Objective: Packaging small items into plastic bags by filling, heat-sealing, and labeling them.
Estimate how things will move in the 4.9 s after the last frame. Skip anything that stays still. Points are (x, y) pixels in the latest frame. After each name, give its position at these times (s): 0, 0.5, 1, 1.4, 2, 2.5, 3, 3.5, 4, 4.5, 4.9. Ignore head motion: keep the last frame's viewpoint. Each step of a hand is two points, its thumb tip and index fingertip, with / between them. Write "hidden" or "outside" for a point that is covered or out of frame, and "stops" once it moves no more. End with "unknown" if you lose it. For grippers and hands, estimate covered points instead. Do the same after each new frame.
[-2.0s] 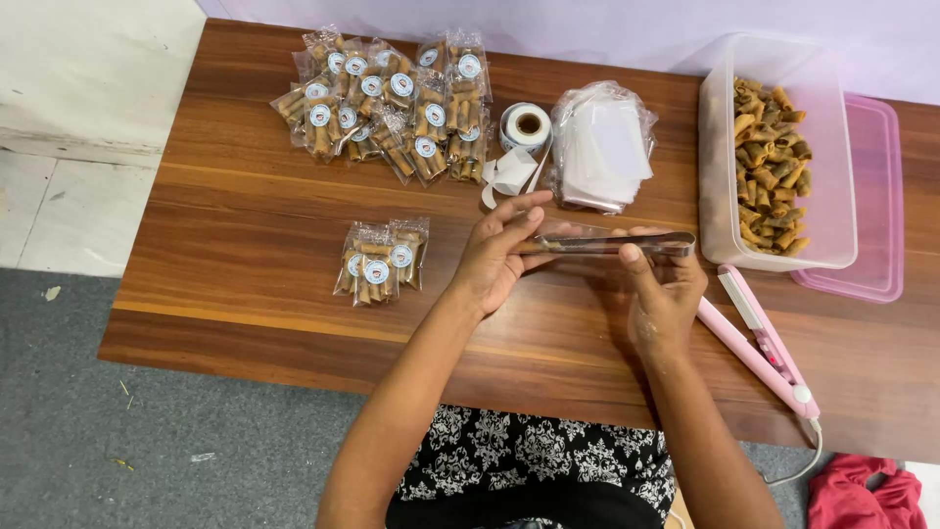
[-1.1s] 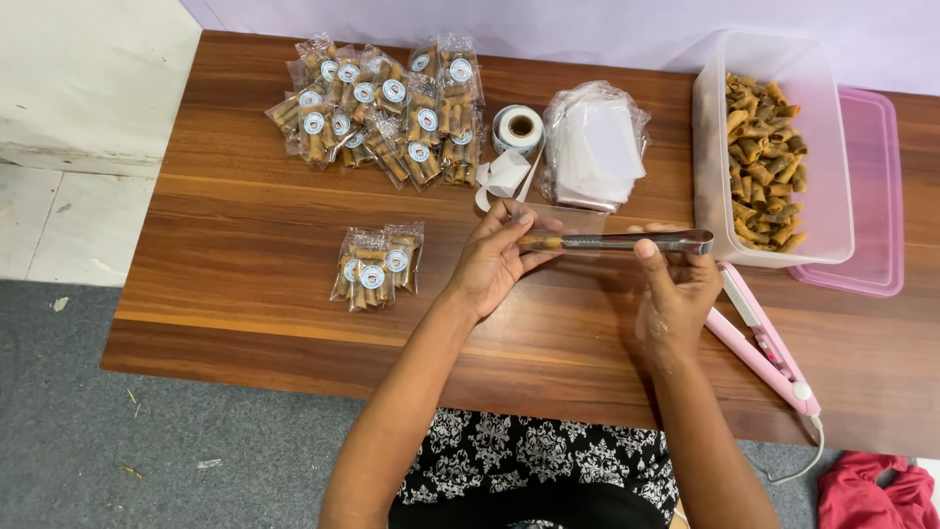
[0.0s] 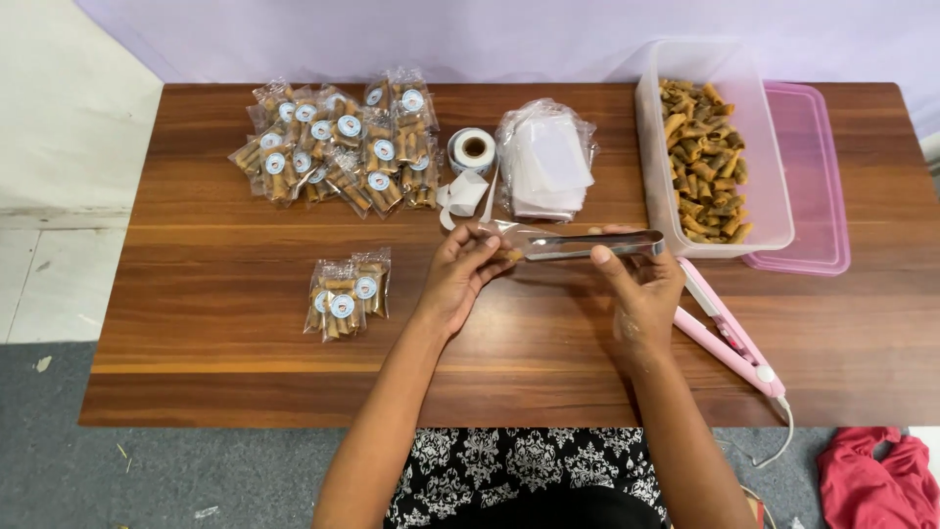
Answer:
metal tongs: (592, 245) (656, 251) (834, 238) (828, 235) (799, 223) (827, 230) (761, 242) (644, 253) (631, 243) (579, 249) (604, 249)
small clear plastic bag: (519, 242) (531, 240) (619, 233) (630, 237) (628, 244) (624, 237) (570, 239) (524, 252) (524, 256) (516, 248) (516, 252)
small fried snack roll: (508, 254) (522, 253) (610, 244) (620, 245) (617, 249) (614, 246) (556, 246) (509, 260) (506, 263) stops
small fried snack roll: hidden hidden hidden hidden hidden (747, 204) (664, 225) (566, 255) (559, 253) (515, 258) (522, 256)
left hand: (496, 241)/(496, 231) (506, 239)/(506, 234) (597, 230)/(597, 227) (608, 231)/(608, 225) (605, 231)/(605, 228) (605, 231)/(604, 226) (541, 229)/(545, 226) (493, 241)/(497, 239) (494, 237)/(498, 236) (509, 242)/(506, 235) (509, 245)/(504, 236)
right hand: (597, 250)/(615, 233) (649, 255)/(677, 232) (813, 236)/(857, 235) (805, 227)/(846, 228) (780, 216)/(811, 217) (833, 221)/(853, 220) (764, 241)/(794, 232) (641, 243)/(657, 230) (628, 229)/(646, 218) (584, 247)/(604, 234) (611, 247)/(627, 235)

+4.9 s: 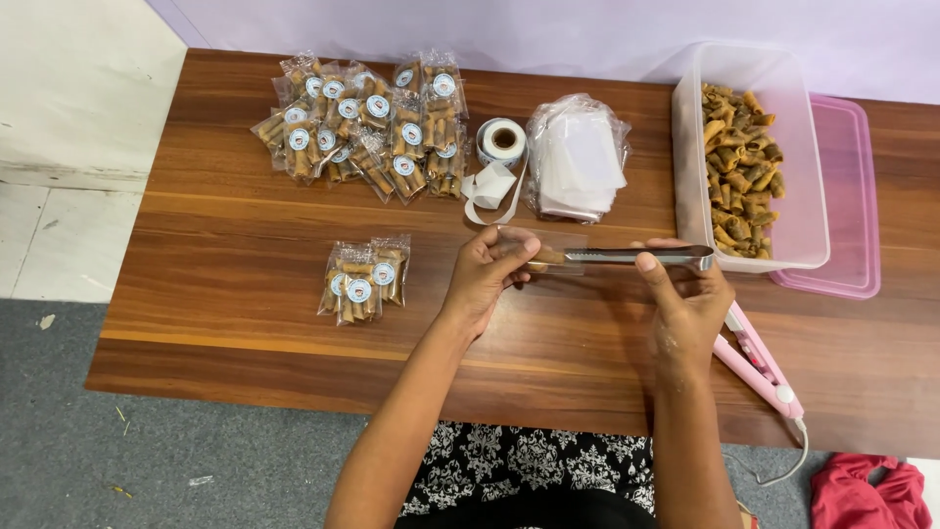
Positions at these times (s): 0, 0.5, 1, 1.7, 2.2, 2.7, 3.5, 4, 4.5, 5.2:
metal tongs: (636, 256) (625, 256) (633, 252) (618, 258) (629, 256) (631, 256) (603, 261) (618, 257) stops
small clear plastic bag: (543, 251) (561, 260) (556, 249) stops
small fried snack roll: (549, 256) (540, 257) (540, 250) (534, 258) (536, 256) (534, 254) (522, 260) (534, 250) stops
left hand: (538, 243)/(531, 234) (531, 235)/(554, 241) (518, 229)/(542, 232) (522, 232)/(545, 232) (518, 231)/(543, 234) (517, 232)/(540, 233) (508, 228)/(539, 223) (523, 247)/(526, 228) (523, 246)/(528, 219) (525, 256)/(538, 224)
right hand: (644, 255)/(661, 243) (631, 256)/(643, 248) (648, 244)/(662, 240) (630, 252)/(645, 247) (646, 253)/(666, 241) (642, 256)/(668, 243) (608, 265)/(636, 255) (618, 259)/(652, 249) stops

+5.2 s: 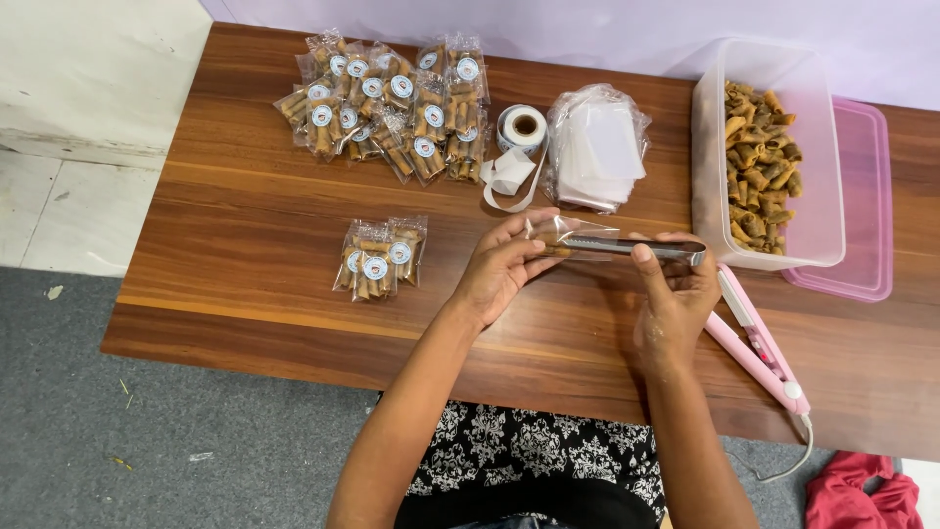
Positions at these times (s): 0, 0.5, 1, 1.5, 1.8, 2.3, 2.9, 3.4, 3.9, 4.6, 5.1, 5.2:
metal tongs: (632, 247) (641, 243) (643, 245) (683, 235) (754, 235) (844, 206) (827, 192) (809, 194) (818, 191) (730, 259) (656, 256) (653, 251)
small clear plastic bag: (571, 238) (569, 240) (574, 235) (573, 226) (631, 217) (679, 234) (663, 240) (647, 239) (643, 241) (574, 231) (567, 244) (567, 244)
small fried snack roll: (554, 251) (558, 250) (559, 248) (566, 241) (622, 230) (665, 246) (651, 249) (636, 251) (631, 253) (559, 241) (555, 257) (555, 257)
small fried snack roll: (548, 238) (555, 238) (558, 236) (563, 231) (619, 218) (666, 235) (649, 239) (637, 239) (630, 242) (556, 231) (556, 246) (556, 246)
small fried snack roll: hidden hidden hidden hidden hidden hidden hidden hidden hidden (646, 235) (579, 240) (577, 237)
left hand: (544, 239)/(557, 209) (546, 236)/(560, 208) (549, 230)/(561, 200) (552, 230)/(554, 199) (608, 217)/(611, 189) (658, 234)/(659, 210) (640, 236)/(646, 211) (626, 237)/(634, 212) (618, 239)/(628, 215) (543, 211)/(556, 208) (546, 228)/(554, 210) (547, 229)/(555, 209)
right hand: (639, 246)/(666, 240) (648, 238)/(671, 233) (650, 241)/(674, 235) (689, 230)/(712, 226) (763, 231)/(792, 227) (813, 208)/(858, 201) (804, 197)/(845, 192) (783, 199)/(823, 184) (793, 191)/(830, 188) (754, 263)/(771, 259) (672, 254)/(687, 251) (666, 248)/(683, 243)

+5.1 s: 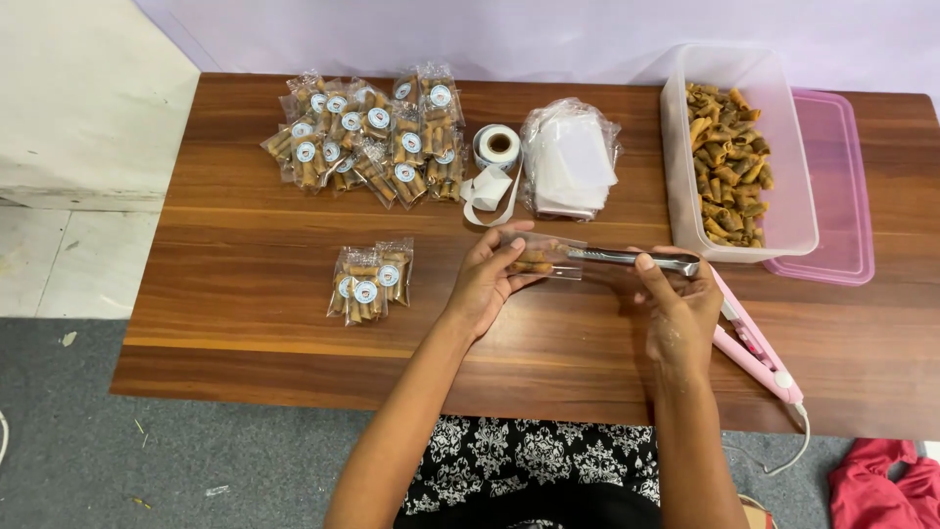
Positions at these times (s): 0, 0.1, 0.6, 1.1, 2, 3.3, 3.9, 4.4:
metal tongs: (630, 259) (626, 255) (609, 260) (613, 262) (610, 268) (606, 264) (606, 274) (602, 273)
small fried snack roll: (555, 250) (553, 247) (535, 249) (535, 253) (523, 252) (524, 250) (518, 249) (523, 261)
left hand: (522, 240)/(529, 223) (523, 242)/(530, 222) (523, 245)/(529, 225) (518, 243)/(543, 229) (512, 270)/(537, 225) (515, 261)/(537, 226) (513, 259)/(532, 222) (515, 278)/(534, 219)
right hand: (644, 256)/(659, 251) (636, 251)/(654, 245) (621, 259)/(638, 249) (626, 258)/(646, 254) (623, 265)/(642, 260) (620, 262)/(641, 254) (616, 270)/(637, 267) (610, 267)/(627, 261)

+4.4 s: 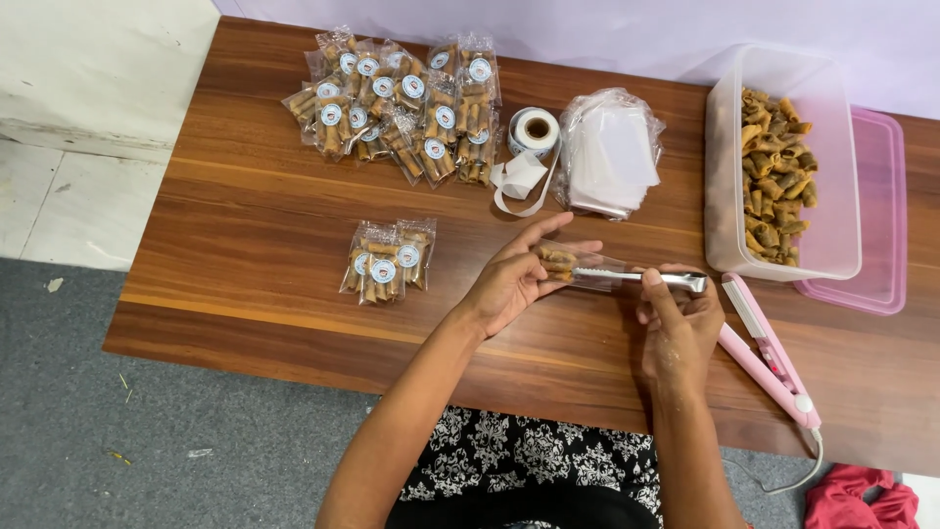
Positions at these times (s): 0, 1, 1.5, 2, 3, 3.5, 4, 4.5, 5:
metal tongs: (637, 276) (639, 277) (632, 279) (648, 275) (642, 268) (657, 279) (658, 291) (647, 292) (641, 280)
left hand: (547, 273)/(572, 213) (542, 265)/(570, 215) (547, 265)/(574, 217) (546, 266)/(566, 219) (556, 254)/(573, 224) (548, 257)/(570, 224) (547, 256)/(560, 216) (552, 259)/(564, 218) (563, 266)/(562, 203)
right hand: (648, 271)/(664, 267) (654, 270)/(670, 268) (633, 280)/(667, 275) (653, 277)/(679, 276) (653, 273)/(681, 269) (669, 278)/(699, 277) (664, 296)/(698, 287) (649, 299)/(684, 291) (659, 274)/(673, 273)

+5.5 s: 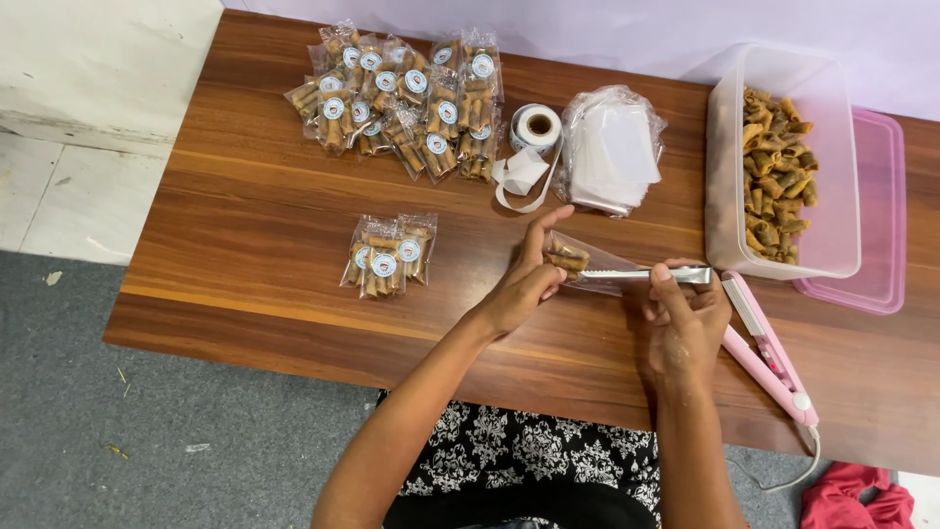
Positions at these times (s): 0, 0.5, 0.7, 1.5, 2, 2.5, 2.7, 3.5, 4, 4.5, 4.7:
metal tongs: (640, 275) (652, 273) (656, 272) (699, 274) (792, 280) (921, 240) (888, 206) (874, 224) (887, 225) (875, 223) (864, 229)
small clear plastic bag: (586, 262) (589, 261) (593, 261) (580, 248) (617, 253) (653, 229) stops
left hand: (561, 276)/(570, 208) (559, 266)/(563, 207) (561, 260)/(558, 204) (561, 247)/(571, 223) (601, 253)/(605, 232) (632, 224)/(643, 206) stops
right hand: (655, 264)/(668, 262) (663, 275)/(687, 271) (666, 275)/(691, 274) (710, 278)/(739, 277) (800, 283)/(834, 285) (939, 230)/outside (893, 197)/(930, 207) (871, 223)/(910, 225) (888, 219)/(927, 226) (867, 221)/(912, 223) (857, 229)/(896, 230)

